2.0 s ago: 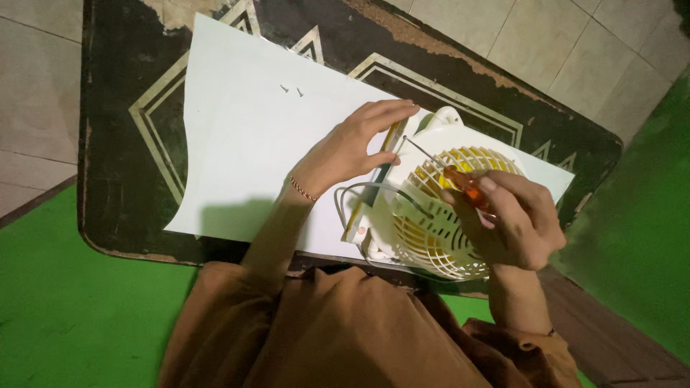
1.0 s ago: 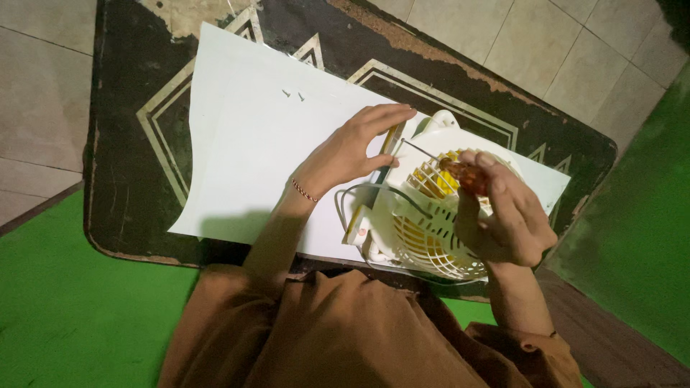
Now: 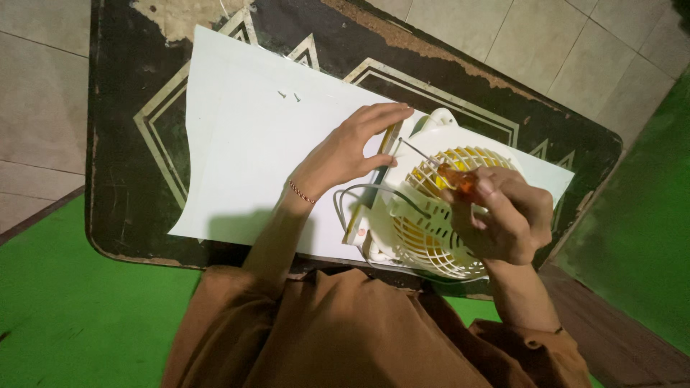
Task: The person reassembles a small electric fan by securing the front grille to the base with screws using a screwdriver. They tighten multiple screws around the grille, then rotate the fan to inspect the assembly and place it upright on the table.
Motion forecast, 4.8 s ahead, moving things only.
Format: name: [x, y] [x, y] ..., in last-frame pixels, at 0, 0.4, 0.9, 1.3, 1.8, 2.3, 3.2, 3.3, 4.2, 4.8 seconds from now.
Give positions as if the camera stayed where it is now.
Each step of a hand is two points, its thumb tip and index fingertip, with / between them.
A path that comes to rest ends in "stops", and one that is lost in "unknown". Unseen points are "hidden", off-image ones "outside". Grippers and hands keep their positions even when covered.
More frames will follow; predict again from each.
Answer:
orange-handled screwdriver: [453, 177] [449, 176] [453, 168] [447, 180] [448, 175] [442, 173] [441, 178] [435, 178] [444, 173] [446, 170]
left hand: [396, 167]/[412, 112] [397, 167]/[412, 113] [398, 163]/[411, 112] [397, 164]/[411, 111] [396, 167]/[412, 113] [398, 164]/[412, 112] [403, 149]/[404, 144] [404, 149]/[406, 144] [404, 150]/[410, 147] [399, 166]/[409, 108]
right hand: [444, 188]/[482, 182] [457, 185]/[482, 181] [460, 189]/[485, 169] [454, 205]/[494, 213] [456, 205]/[491, 200] [460, 197]/[478, 182] [473, 232]/[443, 183] [481, 223]/[442, 183] [456, 204]/[477, 170] [456, 203]/[487, 189]

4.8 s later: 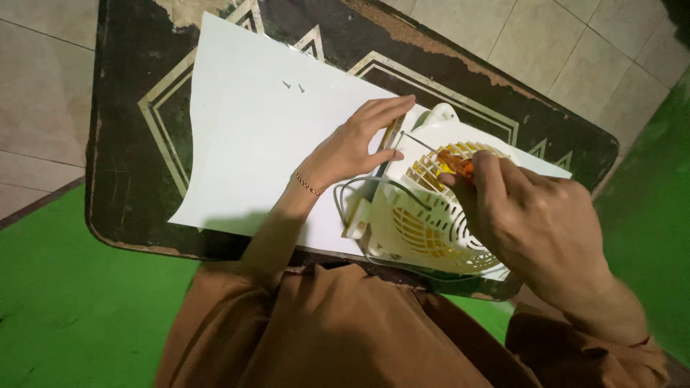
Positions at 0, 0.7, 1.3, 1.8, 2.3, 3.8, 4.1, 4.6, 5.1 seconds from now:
small white fan with yellow blades: [440, 202] [443, 194] [448, 182] [445, 185] [443, 186] [440, 185] [439, 186] [433, 189] [448, 182]
orange-handled screwdriver: [451, 161] [435, 161] [454, 162] [455, 165] [451, 163] [450, 157] [450, 156] [446, 165] [479, 167]
left hand: [402, 160]/[413, 102] [407, 146]/[412, 139] [391, 126]/[399, 91] [396, 159]/[411, 105] stops
right hand: [460, 193]/[491, 179] [462, 205]/[431, 181] [460, 181]/[475, 165] [460, 182]/[493, 175] [456, 180]/[472, 177] [446, 175]/[478, 167] [442, 176]/[469, 153] [529, 211]/[472, 182] [514, 215]/[489, 166]

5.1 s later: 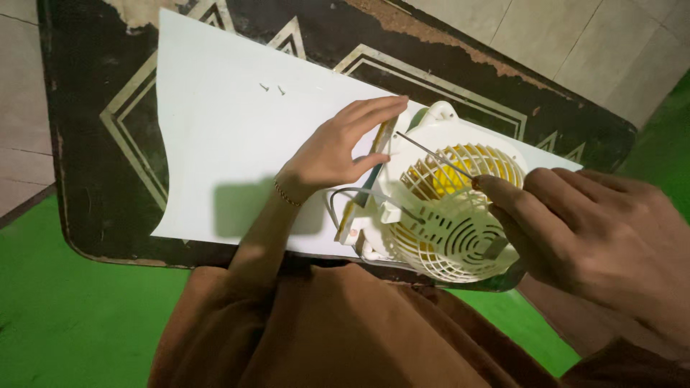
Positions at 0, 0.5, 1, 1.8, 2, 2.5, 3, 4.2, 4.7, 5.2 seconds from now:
small white fan with yellow blades: [437, 202] [435, 199] [432, 203] [429, 204] [429, 204] [427, 203] stops
orange-handled screwdriver: [472, 179] [458, 180] [453, 180] [431, 168] [425, 169] [422, 152] [407, 152] [430, 165] [431, 159] [435, 169]
right hand: [510, 231]/[483, 178] [494, 245]/[484, 183] [492, 223]/[488, 183] [497, 204]/[470, 167] [481, 202]/[437, 167] [492, 186]/[473, 165] [469, 186]/[440, 157] [495, 207]/[458, 163] [471, 193]/[484, 161] [486, 221]/[467, 162]

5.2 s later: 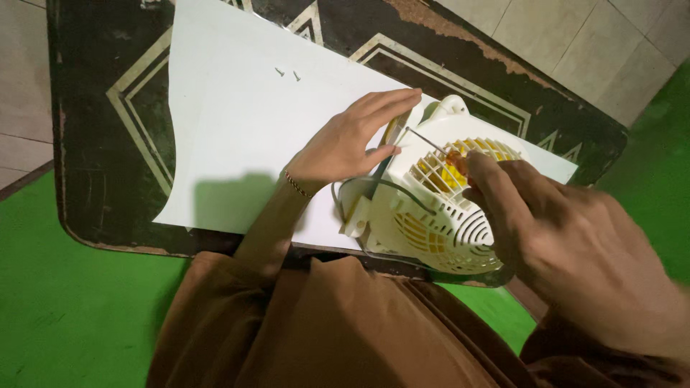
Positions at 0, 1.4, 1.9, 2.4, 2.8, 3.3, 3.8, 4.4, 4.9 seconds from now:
orange-handled screwdriver: [453, 157] [449, 168] [443, 163] [436, 158] [436, 159] [442, 156] [443, 161] [440, 159] [509, 191]
right hand: [502, 210]/[486, 151] [486, 224]/[491, 173] [477, 217]/[458, 167] [487, 211]/[457, 155] [466, 187]/[437, 150] [470, 186]/[491, 169] [511, 189]/[466, 147] [500, 196]/[479, 162] [521, 209]/[530, 187]

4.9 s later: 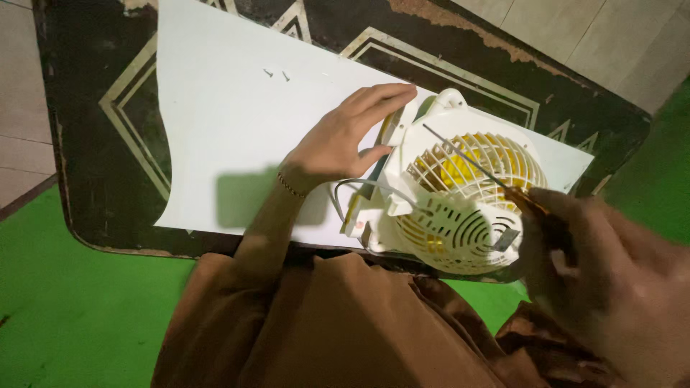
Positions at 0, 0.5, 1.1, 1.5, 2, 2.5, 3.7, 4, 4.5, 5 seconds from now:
small white fan with yellow blades: [448, 191] [457, 192] [456, 193] [462, 196] [464, 190] [461, 201] [432, 161] [446, 163] [433, 169] [426, 172]
orange-handled screwdriver: [511, 193] [504, 191] [494, 193] [521, 211] [512, 227] [538, 187] [538, 195] [499, 151] [479, 131] [470, 136]
left hand: [391, 151]/[414, 95] [395, 159]/[413, 110] [390, 161]/[412, 108] [401, 151]/[413, 87] [337, 207]/[347, 209] [365, 242]/[348, 206] [409, 53]/[414, 16] [387, 68]/[390, 38] [384, 125]/[376, 111] [322, 78]/[316, 71]
right hand: [525, 212]/[535, 188] [514, 219]/[523, 199] [523, 229]/[530, 203] [523, 224]/[532, 204] [518, 226]/[526, 231] [518, 200]/[538, 200] [523, 218]/[535, 211] [513, 173]/[530, 143] [478, 148]/[491, 120] [467, 156]/[483, 125]

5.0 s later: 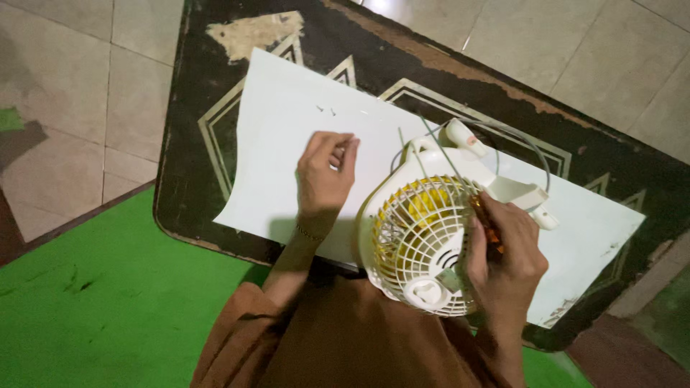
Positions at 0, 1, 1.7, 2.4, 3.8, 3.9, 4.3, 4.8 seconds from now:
small white fan with yellow blades: [433, 230] [431, 228] [437, 225] [435, 228] [419, 227] stops
orange-handled screwdriver: [475, 203] [472, 202] [476, 200] [474, 205] [478, 202] [478, 202] [467, 192] [461, 192]
left hand: [358, 144]/[355, 139] [394, 152]/[398, 145] [406, 155]/[412, 146] [409, 160]/[413, 151] [406, 162]/[413, 156] stops
right hand: [473, 220]/[486, 195] [473, 217]/[482, 196] [474, 213]/[487, 194] [475, 216]/[488, 199] [501, 213]/[554, 226] [499, 211]/[553, 224] [477, 204]/[522, 214] [465, 196]/[510, 205]

